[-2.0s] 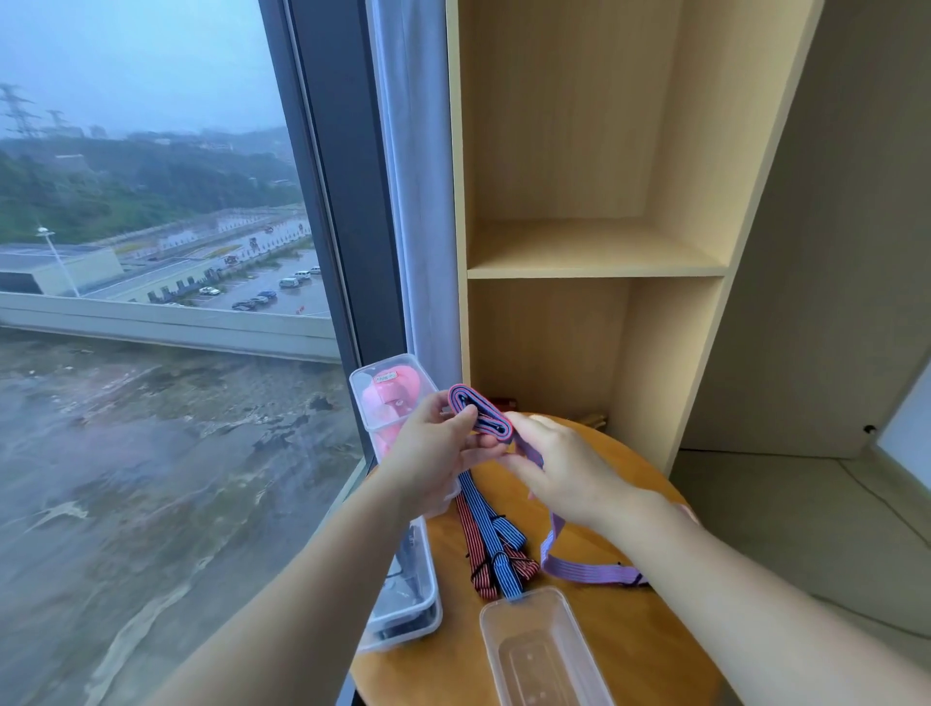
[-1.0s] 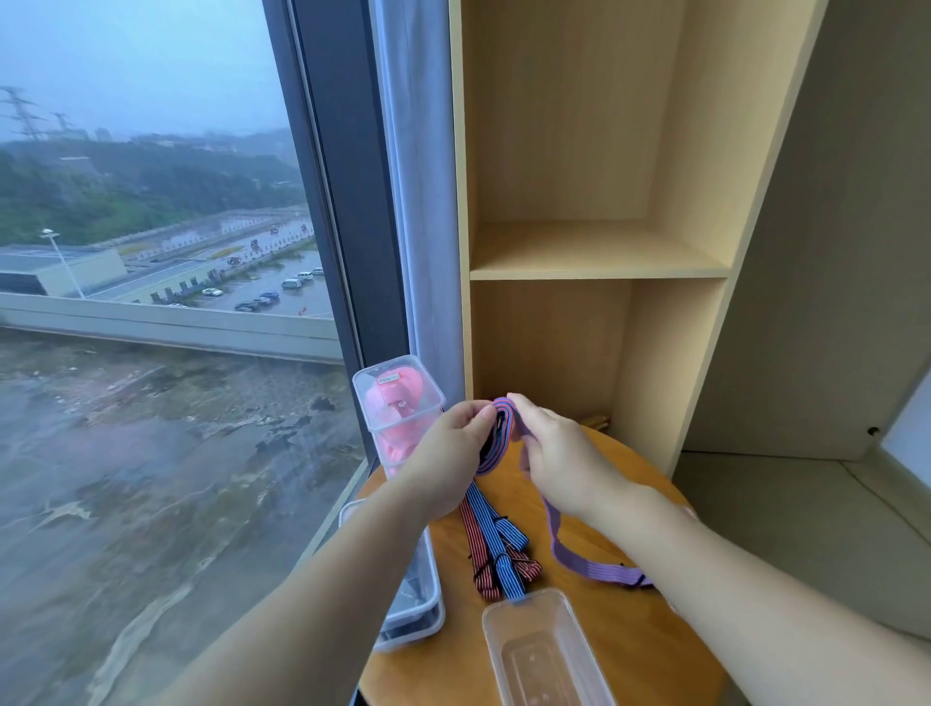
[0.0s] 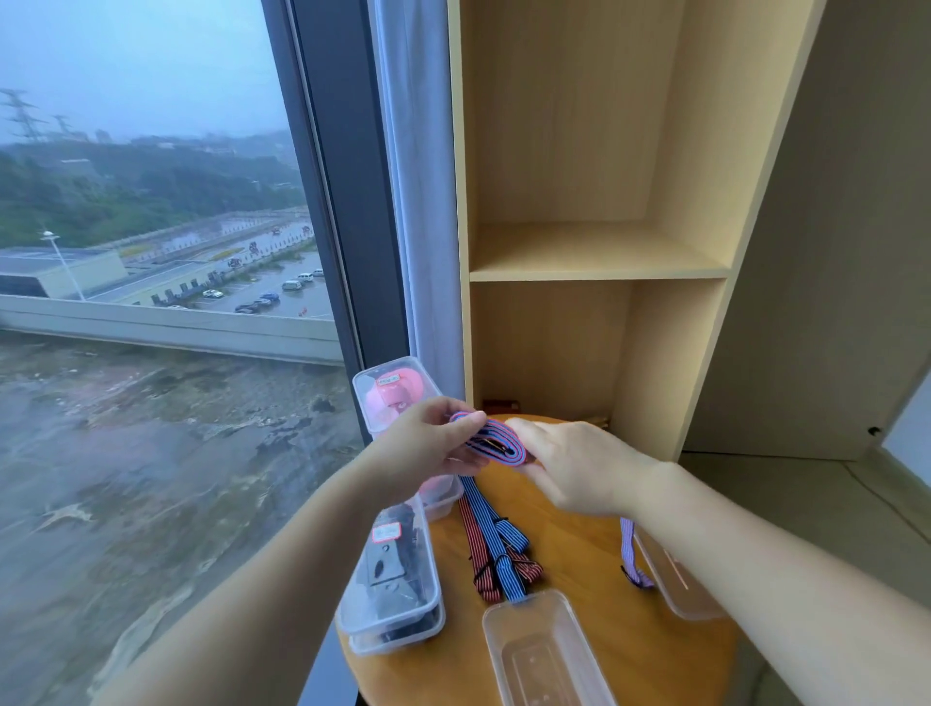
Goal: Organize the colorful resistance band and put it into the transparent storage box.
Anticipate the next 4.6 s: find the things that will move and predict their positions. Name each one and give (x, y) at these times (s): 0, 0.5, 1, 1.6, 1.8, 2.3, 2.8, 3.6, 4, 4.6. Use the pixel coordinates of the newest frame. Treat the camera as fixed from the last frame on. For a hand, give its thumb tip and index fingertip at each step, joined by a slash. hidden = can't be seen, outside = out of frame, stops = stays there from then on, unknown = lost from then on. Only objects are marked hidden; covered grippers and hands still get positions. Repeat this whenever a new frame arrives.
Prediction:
purple resistance band: (493, 441) (484, 455) (500, 411) (495, 388) (500, 412) (505, 411) (496, 396) (507, 413) (509, 425) (505, 432)
left hand: (482, 415)/(481, 424) (497, 422)/(494, 444) (490, 382)/(501, 398) (474, 369)/(478, 364) (488, 383)/(461, 392) (499, 387)/(506, 406) (498, 362)/(506, 378) (484, 386)/(488, 390) (490, 408)/(504, 427) (495, 415)/(501, 437)
right hand: (510, 458)/(499, 425) (519, 423)/(499, 413) (527, 406)/(486, 387) (509, 415)/(497, 394) (516, 418)/(503, 395) (532, 402)/(509, 394) (530, 409)/(501, 383) (512, 436)/(502, 408) (525, 420)/(515, 399) (534, 433)/(506, 395)

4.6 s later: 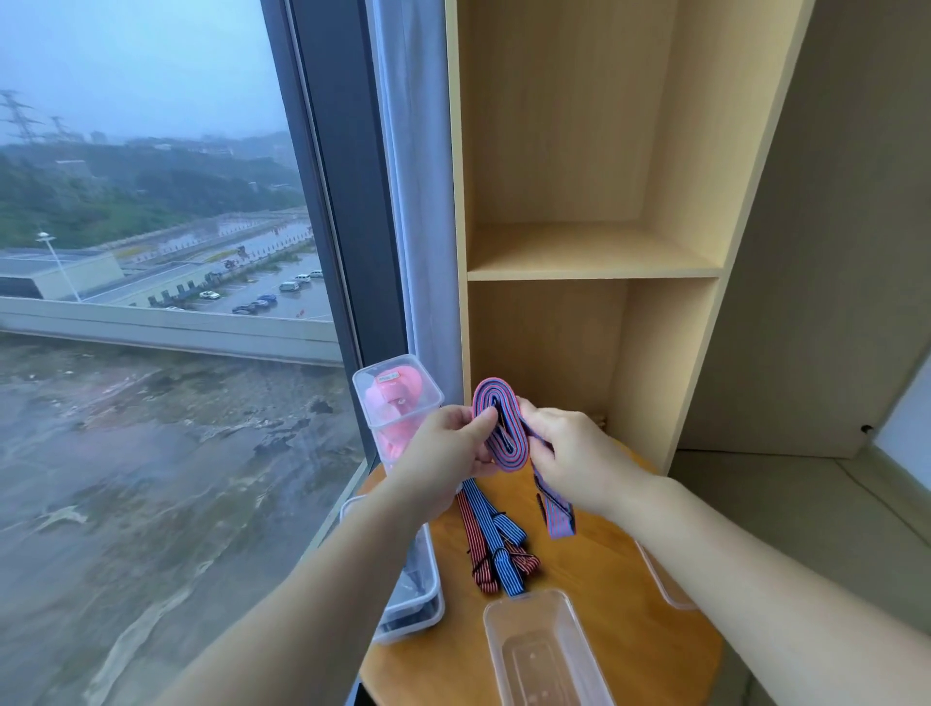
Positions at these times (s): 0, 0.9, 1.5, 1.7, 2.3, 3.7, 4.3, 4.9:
purple resistance band: (502, 425) (523, 461) (546, 589) (541, 630) (536, 654) (548, 663) stops
blue striped resistance band: (493, 536) (493, 536) (493, 536) (493, 536) (493, 536) (493, 526) (486, 504) (529, 462)
left hand: (492, 409)/(498, 431) (486, 438)/(512, 448) (510, 552)/(513, 564) (510, 593)/(521, 604) (515, 645)/(516, 618) (492, 608)/(502, 577) (490, 609)/(504, 583) (513, 567)/(528, 545)
right hand: (530, 427)/(503, 390) (537, 478)/(529, 433) (547, 616)/(554, 557) (540, 658)/(537, 578) (536, 677)/(545, 631) (511, 563)/(509, 559) (503, 554)/(497, 533) (566, 479)/(560, 464)

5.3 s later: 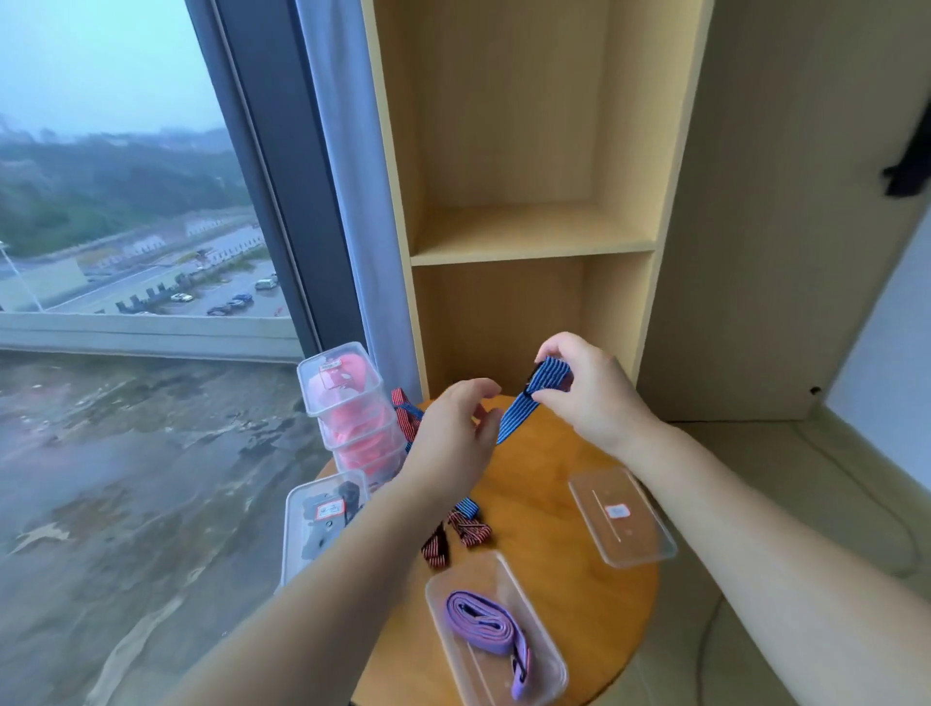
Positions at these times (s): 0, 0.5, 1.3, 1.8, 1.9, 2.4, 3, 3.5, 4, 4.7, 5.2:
blue striped resistance band: (524, 403) (490, 407) (488, 436) (451, 459) (448, 461) (445, 452) (443, 453) (430, 477) (422, 448) (427, 476) (426, 458)
left hand: (495, 403)/(501, 382) (483, 390)/(488, 380) (464, 422)/(467, 385) (462, 444)/(443, 458) (465, 452)/(450, 464) (457, 437)/(465, 448) (437, 425)/(431, 442) (456, 458)/(459, 480) (432, 428)/(444, 438) (455, 458)/(463, 462) (432, 439)/(442, 419)
right hand: (537, 390)/(536, 363) (493, 380)/(482, 365) (456, 386)/(461, 423) (470, 453)/(457, 454) (464, 451)/(449, 452) (470, 437)/(451, 450) (473, 444)/(463, 439) (457, 452)/(457, 452) (436, 478)/(419, 425) (461, 449)/(452, 447) (448, 465)/(432, 439)

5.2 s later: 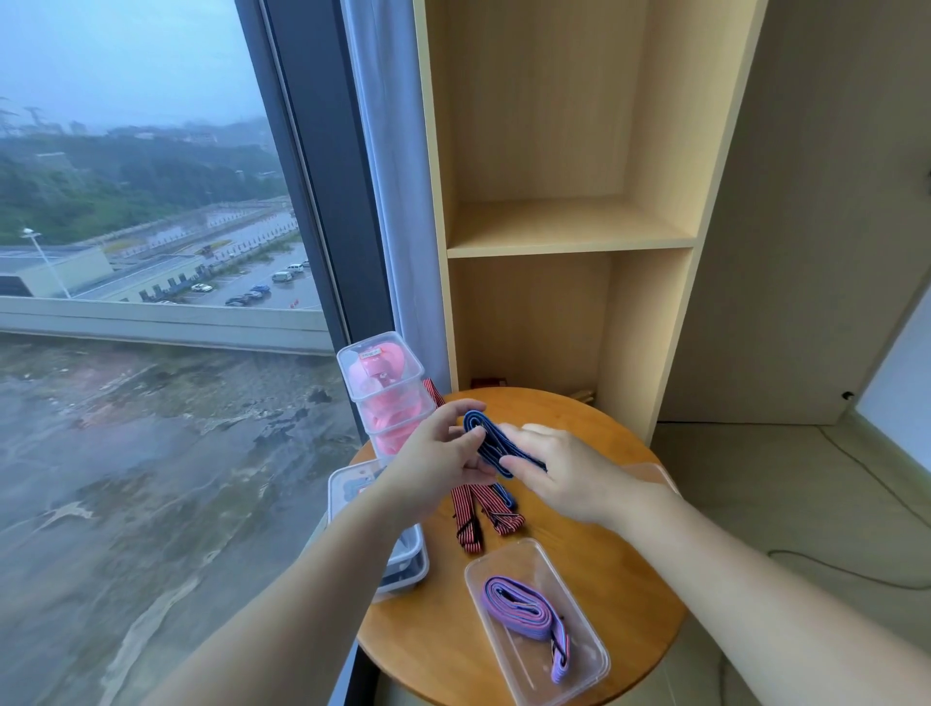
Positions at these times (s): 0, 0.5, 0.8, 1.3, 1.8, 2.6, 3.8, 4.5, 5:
blue striped resistance band: (493, 443) (497, 452) (487, 466) (497, 443) (495, 448) (491, 436) (505, 363) (521, 428) (521, 484)
left hand: (480, 429)/(490, 409) (485, 435)/(475, 450) (494, 439)/(498, 463) (483, 426)/(490, 441) (471, 407)/(482, 423) (485, 422)/(490, 439) (475, 340)/(491, 350) (497, 431)/(509, 446) (527, 481)/(529, 496)
right hand: (498, 453)/(480, 429) (518, 444)/(506, 431) (508, 446)/(502, 436) (505, 461)/(493, 396) (499, 465)/(485, 431) (503, 433)/(493, 382) (517, 370)/(503, 336) (526, 429)/(506, 404) (523, 451)/(505, 417)

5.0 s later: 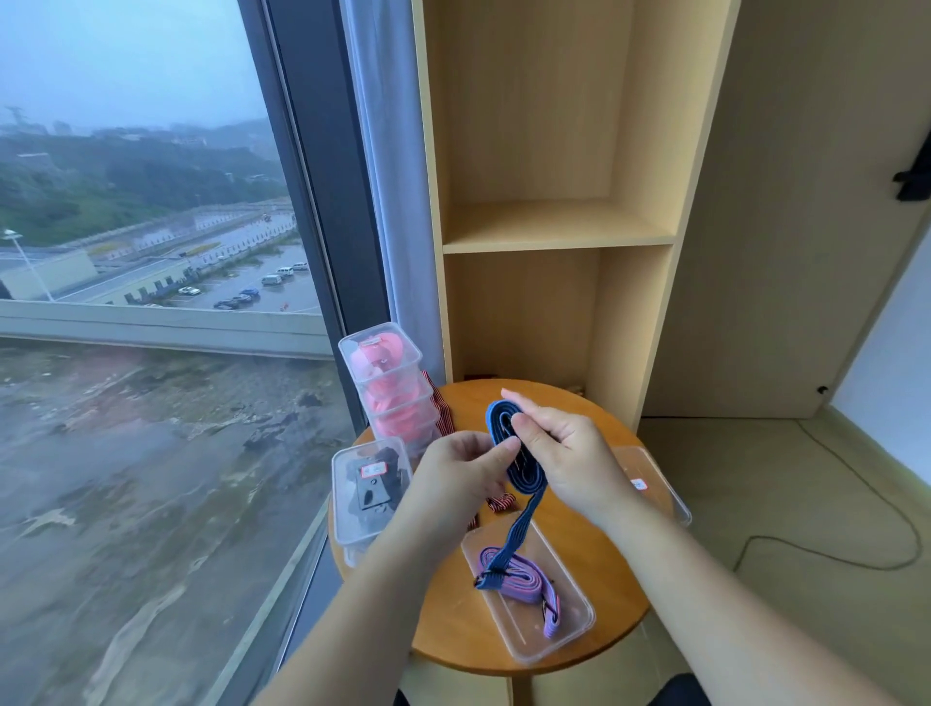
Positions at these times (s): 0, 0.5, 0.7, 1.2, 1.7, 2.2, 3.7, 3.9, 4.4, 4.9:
blue striped resistance band: (515, 445) (501, 438) (498, 425) (505, 467) (493, 448) (508, 462) (516, 601) (518, 603) (528, 606) (530, 603)
left hand: (520, 441)/(522, 456) (477, 404)/(490, 415) (468, 404)/(489, 408) (505, 458)/(512, 457) (491, 458)/(502, 458) (493, 461)/(499, 460) (500, 601)/(504, 554) (506, 598)/(511, 557) (515, 600)/(512, 563) (518, 608)/(508, 578)
right hand: (516, 417)/(500, 388) (521, 437)/(501, 406) (524, 421)/(508, 394) (522, 425)/(502, 410) (516, 446)/(500, 422) (529, 428)/(515, 428) (518, 618)/(517, 605) (522, 617)/(524, 606) (537, 617)/(544, 607) (536, 620)/(551, 607)

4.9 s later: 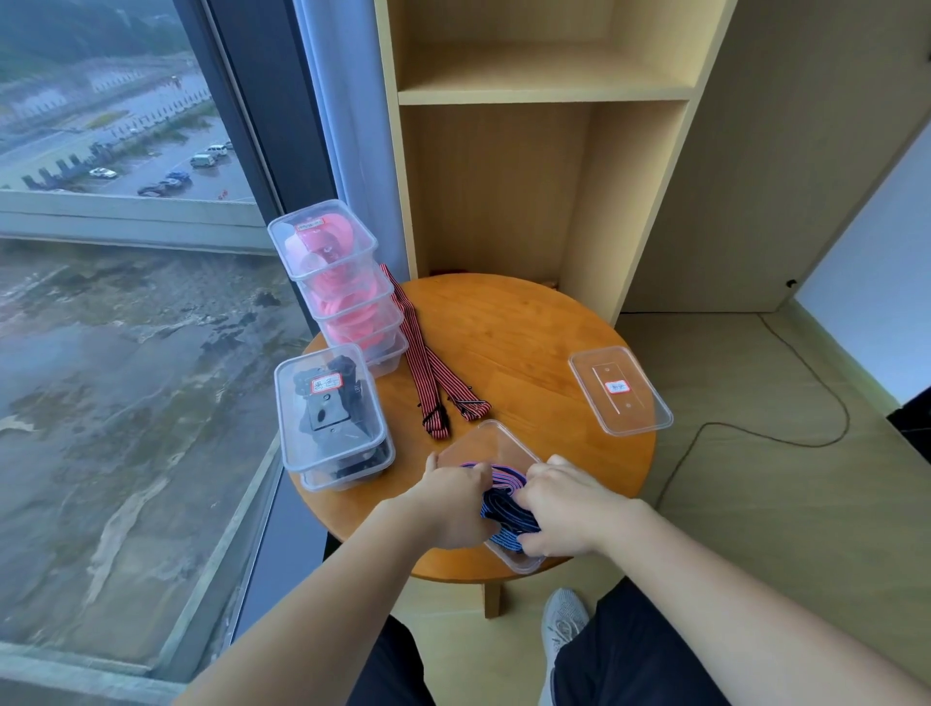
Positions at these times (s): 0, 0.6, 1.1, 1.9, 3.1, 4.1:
red striped resistance band: (425, 367) (425, 367) (425, 367) (432, 360) (435, 330) (488, 372)
left hand: (495, 518)/(485, 487) (488, 501)/(485, 497) (490, 491)/(490, 485) (438, 438)/(453, 430) (439, 408)/(456, 399) (459, 330)/(477, 299)
right hand: (515, 530)/(530, 515) (501, 538)/(522, 512) (499, 518)/(516, 508) (480, 405)/(483, 408) (469, 346)/(466, 335) (492, 266)/(453, 359)

